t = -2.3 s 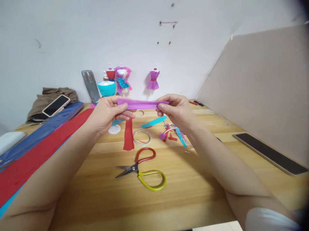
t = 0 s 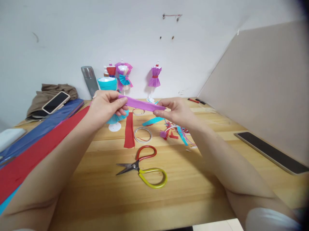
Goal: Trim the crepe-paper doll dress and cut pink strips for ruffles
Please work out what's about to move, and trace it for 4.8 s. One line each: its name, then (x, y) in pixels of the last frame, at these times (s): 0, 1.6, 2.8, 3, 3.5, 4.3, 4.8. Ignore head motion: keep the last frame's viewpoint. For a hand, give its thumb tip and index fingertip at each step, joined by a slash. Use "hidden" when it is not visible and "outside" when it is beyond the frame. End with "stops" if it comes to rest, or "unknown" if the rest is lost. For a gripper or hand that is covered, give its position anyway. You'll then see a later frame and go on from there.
pink-purple crepe paper strip: (141, 105) (138, 97) (146, 99) (146, 100) (146, 99) (148, 104) (147, 112)
left hand: (131, 98)/(128, 104) (127, 96)/(126, 101) (122, 98)/(127, 94) (124, 100)/(126, 97) (129, 95)/(130, 100) (131, 111)/(132, 109) (131, 115)/(126, 110)
right hand: (149, 113)/(156, 115) (152, 102)/(154, 106) (170, 100)/(171, 97) (169, 100)/(170, 98) (162, 96)/(165, 97) (159, 102)/(165, 104) (161, 106)/(171, 109)

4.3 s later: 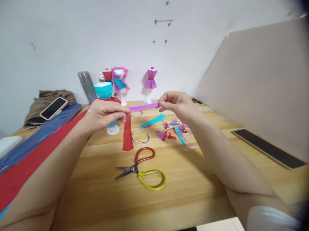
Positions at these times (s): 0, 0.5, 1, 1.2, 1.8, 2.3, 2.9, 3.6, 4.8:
pink-purple crepe paper strip: (143, 107) (143, 115) (147, 125) (147, 125) (145, 129) (142, 121) (141, 117) (137, 121) (123, 116)
left hand: (127, 115)/(128, 113) (126, 118)/(122, 113) (146, 128)/(140, 137) (145, 130)/(139, 140) (145, 131)/(140, 141) (138, 127)/(133, 135) (130, 124)/(125, 130) (128, 125)/(129, 129) (117, 116)/(116, 121)
right hand: (154, 105)/(160, 106) (156, 109)/(165, 111) (152, 121)/(159, 125) (151, 122)/(159, 124) (142, 129)/(149, 132) (148, 120)/(152, 123) (149, 117)/(156, 117) (141, 122)/(132, 118) (126, 116)/(131, 117)

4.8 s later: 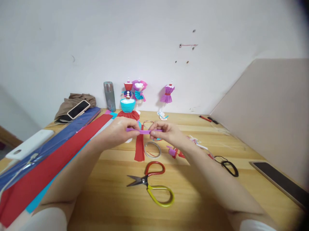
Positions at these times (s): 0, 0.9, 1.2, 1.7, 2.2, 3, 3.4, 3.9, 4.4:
pink-purple crepe paper strip: (144, 132) (130, 114) stops
left hand: (140, 131)/(137, 135) (123, 114)/(123, 116) (122, 113)/(122, 117) (123, 114)/(122, 117) (122, 114)/(122, 115) stops
right hand: (147, 134)/(151, 133) (135, 113)/(136, 114) stops

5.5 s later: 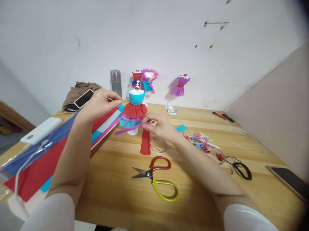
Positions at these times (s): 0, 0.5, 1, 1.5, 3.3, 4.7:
pink-purple crepe paper strip: (132, 128) (127, 149) stops
mini mannequin in tiered teal, red and purple dress: (135, 110) (135, 110) (135, 111) (144, 96) (155, 75) hidden
scissors with red and yellow handles: (154, 176) (154, 176) (154, 176) (154, 176) (154, 176) (176, 115)
left hand: (123, 102)/(122, 105) (116, 98)/(114, 103) (107, 93)/(107, 98) (117, 109)/(108, 114) (152, 112)/(150, 114) unknown
right hand: (140, 125)/(141, 127) (134, 143)/(132, 143) (132, 131)/(136, 133) (133, 124)/(136, 127) unknown

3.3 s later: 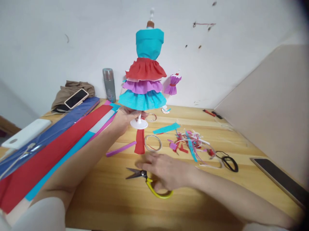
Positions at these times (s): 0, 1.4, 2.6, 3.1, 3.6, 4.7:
mini mannequin in tiered teal, red and purple dress: (145, 73) hidden (162, 92) (161, 92) (161, 94) (162, 96)
scissors with red and yellow handles: (148, 176) (168, 113) (168, 130) (168, 129) hidden (169, 130)

